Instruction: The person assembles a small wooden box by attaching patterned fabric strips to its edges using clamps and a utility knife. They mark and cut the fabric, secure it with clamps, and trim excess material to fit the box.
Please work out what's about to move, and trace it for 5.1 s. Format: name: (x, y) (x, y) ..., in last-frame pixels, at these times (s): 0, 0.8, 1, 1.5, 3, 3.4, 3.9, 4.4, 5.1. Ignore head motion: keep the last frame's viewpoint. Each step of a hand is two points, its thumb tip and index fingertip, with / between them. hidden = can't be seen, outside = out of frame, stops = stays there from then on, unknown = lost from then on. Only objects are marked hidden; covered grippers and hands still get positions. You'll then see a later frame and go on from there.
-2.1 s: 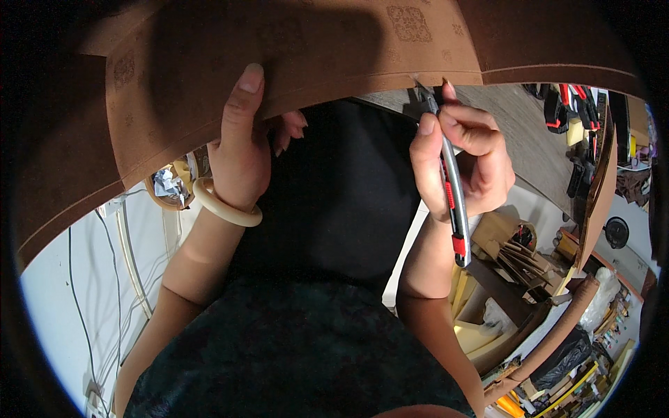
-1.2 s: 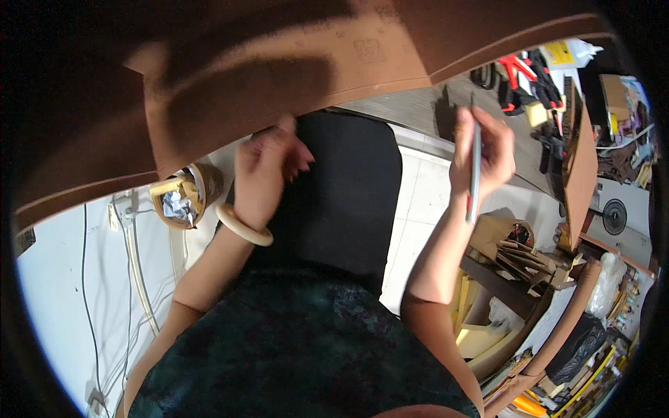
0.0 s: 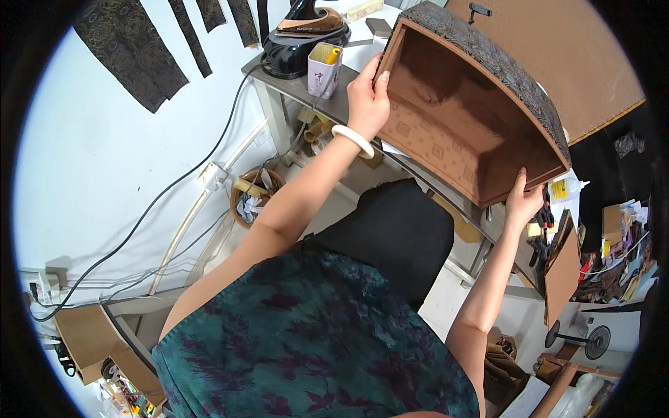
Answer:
fabric-covered box with brown lining: (476, 110) (452, 103) (452, 103) (452, 103) (429, 131) (426, 137) stops
yellow-handled mini iron: (331, 56) (338, 55) (330, 58) (452, 127) (463, 207) stops
left hand: (386, 73)/(380, 55) (335, 79)/(313, 60) (331, 79)/(315, 67) (329, 92)/(310, 72) (399, 150)/(407, 141) stops
right hand: (524, 168)/(528, 168) (325, 57)/(345, 56) (324, 58)/(331, 62) (474, 160)/(475, 148) (475, 218)/(478, 216) (472, 213)/(476, 211) stops

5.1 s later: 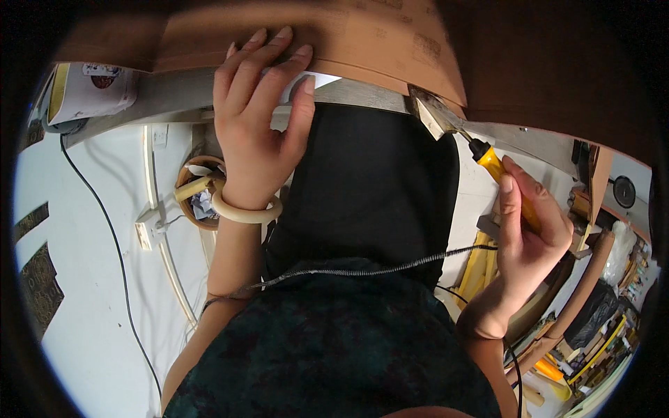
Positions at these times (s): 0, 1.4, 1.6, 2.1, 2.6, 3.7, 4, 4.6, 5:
fabric-covered box with brown lining: (340, 40) (348, 49) (358, 51) (389, 41) (423, 36) (403, 19) (393, 18) (375, 31) (376, 35)
yellow-handled mini iron: (481, 152) (483, 151) (477, 150) (515, 207) (491, 201) (473, 151) (479, 152) stops
left hand: (308, 81)/(311, 55) (302, 81)/(310, 53) (300, 81)/(307, 53) (371, 96)/(382, 84) (381, 102)/(395, 96) (366, 99)/(369, 95) stops
right hand: (500, 174)/(505, 158) (502, 174)/(508, 160) (501, 175)/(506, 161) (536, 226)/(535, 213) (514, 222)/(512, 210) (499, 177)/(501, 163) stops

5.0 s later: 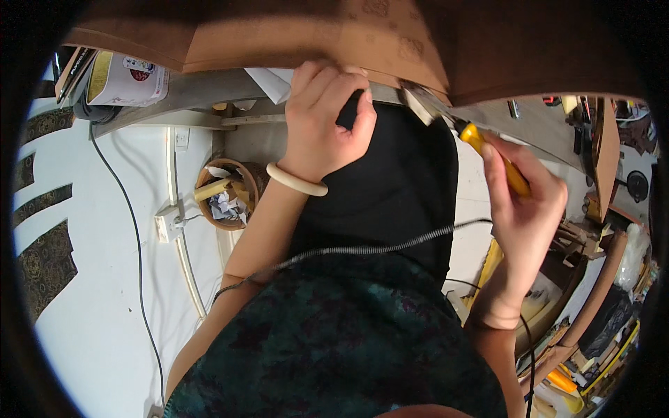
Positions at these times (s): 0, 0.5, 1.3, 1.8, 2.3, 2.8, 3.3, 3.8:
fabric-covered box with brown lining: (334, 31) (340, 8) outside stops
yellow-handled mini iron: (465, 130) (512, 195) (43, 116) (26, 191) (49, 124) hidden hidden hidden
white square tin: (129, 80) (129, 80) (129, 80) (129, 80) (92, 90) (114, 90) stops
left hand: (359, 93)/(364, 85) (387, 106)/(387, 83) (298, 229)/(300, 213) (108, 314)/(109, 304) (64, 217)/(64, 202) (83, 41)/(73, 45) (76, 40)/(73, 49) (74, 42)/(74, 47)
right hand: (485, 148)/(486, 140) (534, 220)/(531, 208) (74, 64)/(90, 49) (64, 115)/(81, 108) (86, 121)/(93, 85) (218, 147)/(214, 111) (239, 147)/(239, 114) (239, 147)/(239, 117)

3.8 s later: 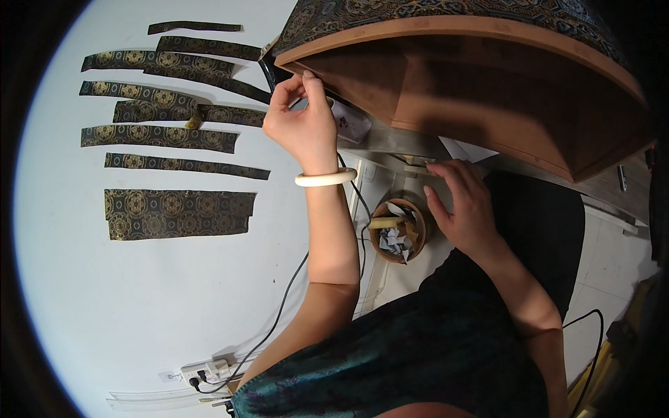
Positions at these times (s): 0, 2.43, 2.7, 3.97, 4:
fabric-covered box with brown lining: (470, 86) outside (487, 25) (475, 50) (476, 51)
left hand: (311, 78)/(308, 81) outside (349, 74)/(385, 56) (397, 148)/(383, 127) (400, 149)/(385, 129)

